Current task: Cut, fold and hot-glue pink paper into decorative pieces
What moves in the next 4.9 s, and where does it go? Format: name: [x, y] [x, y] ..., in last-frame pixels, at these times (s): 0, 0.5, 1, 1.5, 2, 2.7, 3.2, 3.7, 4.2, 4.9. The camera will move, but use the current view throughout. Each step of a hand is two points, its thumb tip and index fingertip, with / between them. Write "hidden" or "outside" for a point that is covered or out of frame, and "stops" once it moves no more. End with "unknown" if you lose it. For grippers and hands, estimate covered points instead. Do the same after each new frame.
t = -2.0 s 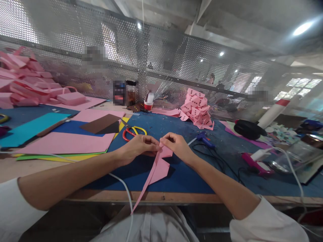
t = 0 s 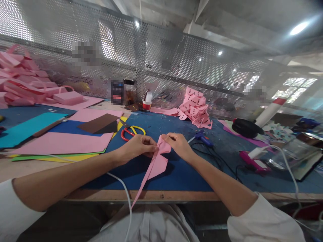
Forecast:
folded pink paper piece with a long strip: [158, 157] [159, 158] [160, 157] [156, 143] [158, 145] [154, 151] [154, 152] [153, 151] [153, 152] [155, 149]
left hand: [159, 151]/[157, 150] [160, 153]/[158, 151] [160, 154]/[158, 152] [155, 140]/[152, 138] [157, 142]/[155, 141] [160, 146]/[162, 143] [160, 147]/[159, 147] [159, 147]/[159, 146] [157, 149]/[159, 147] [157, 146]/[159, 145]
right hand: [163, 135]/[167, 145] [163, 136]/[163, 142] [164, 135]/[163, 142] [161, 139]/[162, 142] [164, 140]/[163, 141] [160, 145]/[159, 145] [161, 146]/[160, 147] [161, 146]/[160, 145] [158, 146]/[160, 148] [160, 143]/[162, 145]

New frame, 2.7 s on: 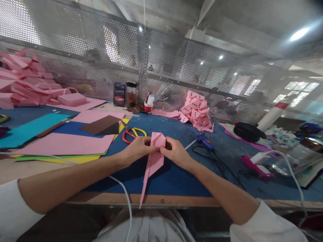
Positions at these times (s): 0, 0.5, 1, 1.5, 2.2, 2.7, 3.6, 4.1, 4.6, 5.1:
folded pink paper piece with a long strip: [155, 154] [155, 154] [155, 153] [154, 154] [156, 152] [157, 150] [157, 152] [157, 150] [155, 145] [156, 147]
left hand: [161, 149]/[163, 146] [161, 150]/[161, 150] [160, 150]/[161, 149] [158, 152]/[161, 150] [158, 149]/[160, 148] [159, 148]/[160, 148] [160, 150]/[161, 149] [159, 148]/[161, 146] [157, 143]/[158, 143] [158, 144]/[158, 144]

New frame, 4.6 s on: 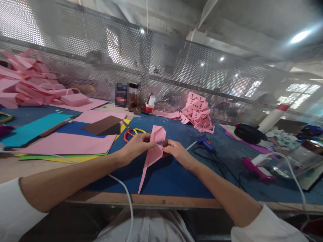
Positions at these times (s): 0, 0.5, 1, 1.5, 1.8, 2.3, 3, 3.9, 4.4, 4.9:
folded pink paper piece with a long strip: [156, 146] [157, 148] [161, 160] [159, 166] [161, 165] [162, 161] [163, 158] [168, 152] [159, 133] [161, 134]
left hand: [159, 144]/[159, 143] [160, 145]/[159, 145] [164, 158]/[161, 158] [162, 148]/[157, 153] [165, 149]/[160, 153] [165, 151]/[161, 154] [166, 154]/[162, 155] [166, 158]/[161, 160] [157, 140]/[153, 143] [158, 143]/[157, 142]
right hand: [164, 149]/[161, 149] [164, 152]/[162, 150] [166, 138]/[164, 141] [163, 144]/[162, 147] [164, 142]/[163, 145] [167, 139]/[166, 143] [170, 136]/[168, 140] [176, 132]/[173, 135] [167, 146]/[162, 142] [159, 153]/[158, 149]

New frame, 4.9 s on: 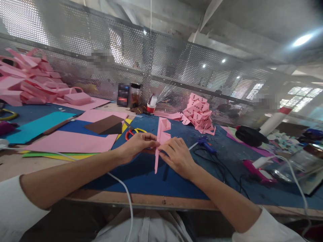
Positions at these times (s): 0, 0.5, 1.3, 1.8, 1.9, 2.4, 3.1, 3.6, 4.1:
folded pink paper piece with a long strip: [163, 134] [162, 134] [164, 133] [164, 132] [165, 132] [165, 132] [160, 128] stops
right hand: [160, 153]/[160, 150] [161, 152]/[160, 148] [161, 151]/[161, 149] [162, 149]/[163, 148] [163, 148]/[163, 148] [163, 147]/[165, 148] [161, 146]/[163, 147] stops

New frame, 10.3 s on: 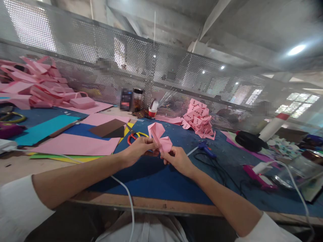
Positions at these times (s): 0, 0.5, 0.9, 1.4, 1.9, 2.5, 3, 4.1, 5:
folded pink paper piece with a long strip: [160, 138] [160, 138] [160, 138] [166, 156] [167, 153] [165, 150] [163, 144] [165, 146] [171, 160]
left hand: [161, 145]/[160, 150] [161, 145]/[159, 150] [162, 145]/[158, 149] [164, 164]/[160, 166] [165, 153]/[163, 161] [161, 155]/[162, 154] [157, 150]/[160, 144] [163, 160]/[164, 155] [161, 146]/[165, 139]
right hand: [161, 153]/[162, 158] [161, 152]/[160, 159] [170, 143]/[164, 149] [175, 138]/[169, 135] [175, 140]/[171, 136] [176, 139]/[173, 133] [173, 142]/[173, 135] [165, 146]/[166, 148] [173, 146]/[167, 143]

